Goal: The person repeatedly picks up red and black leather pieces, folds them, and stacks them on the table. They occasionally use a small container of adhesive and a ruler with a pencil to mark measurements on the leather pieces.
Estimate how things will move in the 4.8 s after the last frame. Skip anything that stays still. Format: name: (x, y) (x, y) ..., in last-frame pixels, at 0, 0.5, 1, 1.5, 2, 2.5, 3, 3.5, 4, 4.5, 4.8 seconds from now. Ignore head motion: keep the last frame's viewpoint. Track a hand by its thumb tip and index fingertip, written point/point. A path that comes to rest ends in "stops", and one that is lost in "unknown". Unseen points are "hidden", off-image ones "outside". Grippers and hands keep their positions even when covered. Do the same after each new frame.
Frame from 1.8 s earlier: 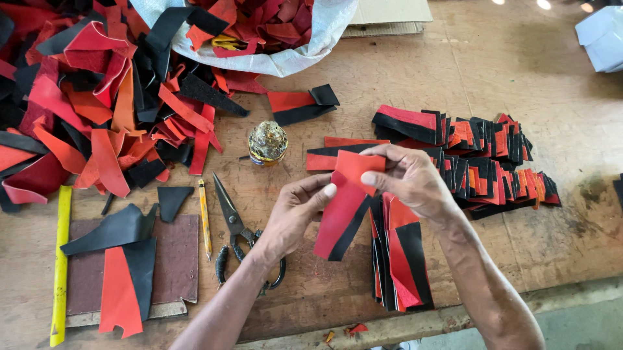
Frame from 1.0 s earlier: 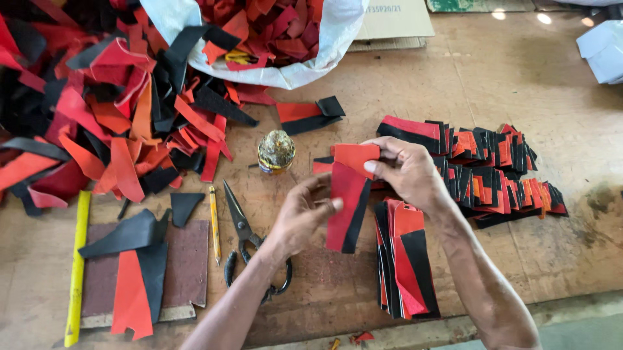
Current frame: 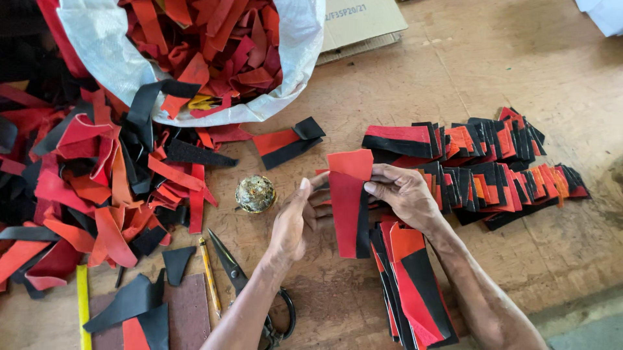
red, orange and black leather patchwork piece: (350, 203) (348, 204) (341, 212) (351, 202) (312, 271) (313, 268) (306, 270) stops
yellow ruler: (85, 326) (85, 326) (85, 326) (85, 326) (85, 326) (85, 326) (85, 326) (85, 326) (58, 341) outside (283, 306)
yellow-orange pencil: (210, 277) (210, 277) (210, 277) (210, 277) (210, 277) (210, 277) (210, 277) (210, 277) (210, 277) (236, 310) outside
left hand: (304, 181)/(333, 174) (295, 180)/(330, 177) (327, 199)/(324, 176) (332, 221)/(325, 200) (301, 250)/(290, 214) (315, 293)/(300, 250) (295, 299)/(287, 264) (163, 344)/(152, 314) outside outside (268, 342)/(265, 325)
right hand: (366, 185)/(356, 170) (363, 186)/(353, 170) (365, 186)/(354, 173) (397, 198)/(397, 175) outside/(356, 333) outside/(342, 343) (304, 329)/(301, 286) outside/(193, 332) (180, 306)/(176, 267) (207, 337)/(202, 325) outside

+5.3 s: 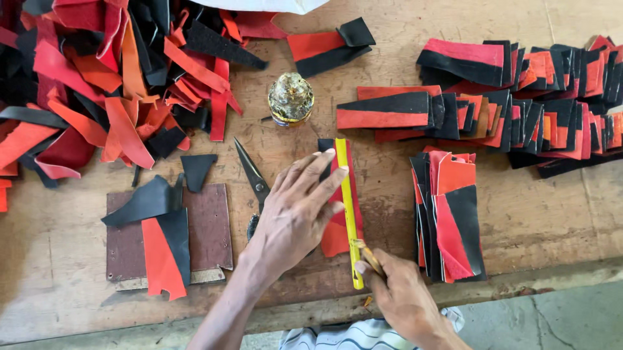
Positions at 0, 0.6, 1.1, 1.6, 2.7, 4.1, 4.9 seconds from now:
yellow-orange pencil: (369, 257) (362, 269) (348, 276) (352, 296) (359, 290) (360, 295) (362, 302)
left hand: (338, 207)/(338, 168) (338, 223)/(345, 169) (345, 223)/(350, 172) (346, 228)/(347, 172) (345, 217)/(340, 159) (344, 220)/(342, 161) (350, 230)/(341, 158)
right hand: (362, 268)/(370, 269) (355, 291)/(362, 240) (348, 295)/(349, 248) (366, 300)/(346, 269) (363, 294)/(358, 262) (363, 294)/(354, 261) (357, 291)/(354, 265)

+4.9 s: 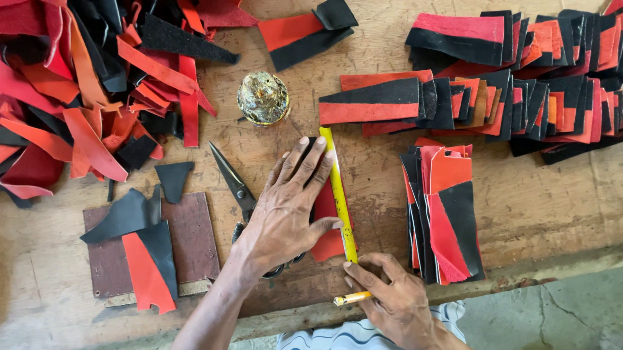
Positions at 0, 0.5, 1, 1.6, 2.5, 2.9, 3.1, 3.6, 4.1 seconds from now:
yellow-orange pencil: (357, 297) (356, 296) (356, 296) (356, 296) (419, 245) (394, 249) (396, 246) (393, 242) (395, 232)
right hand: (352, 288)/(347, 263) (351, 289)/(347, 263) (351, 289)/(347, 264) (349, 288)/(347, 265) (391, 266)/(440, 239) (370, 257)/(382, 244) (368, 254)/(381, 241) (366, 245)/(380, 232) (367, 234)/(380, 222)

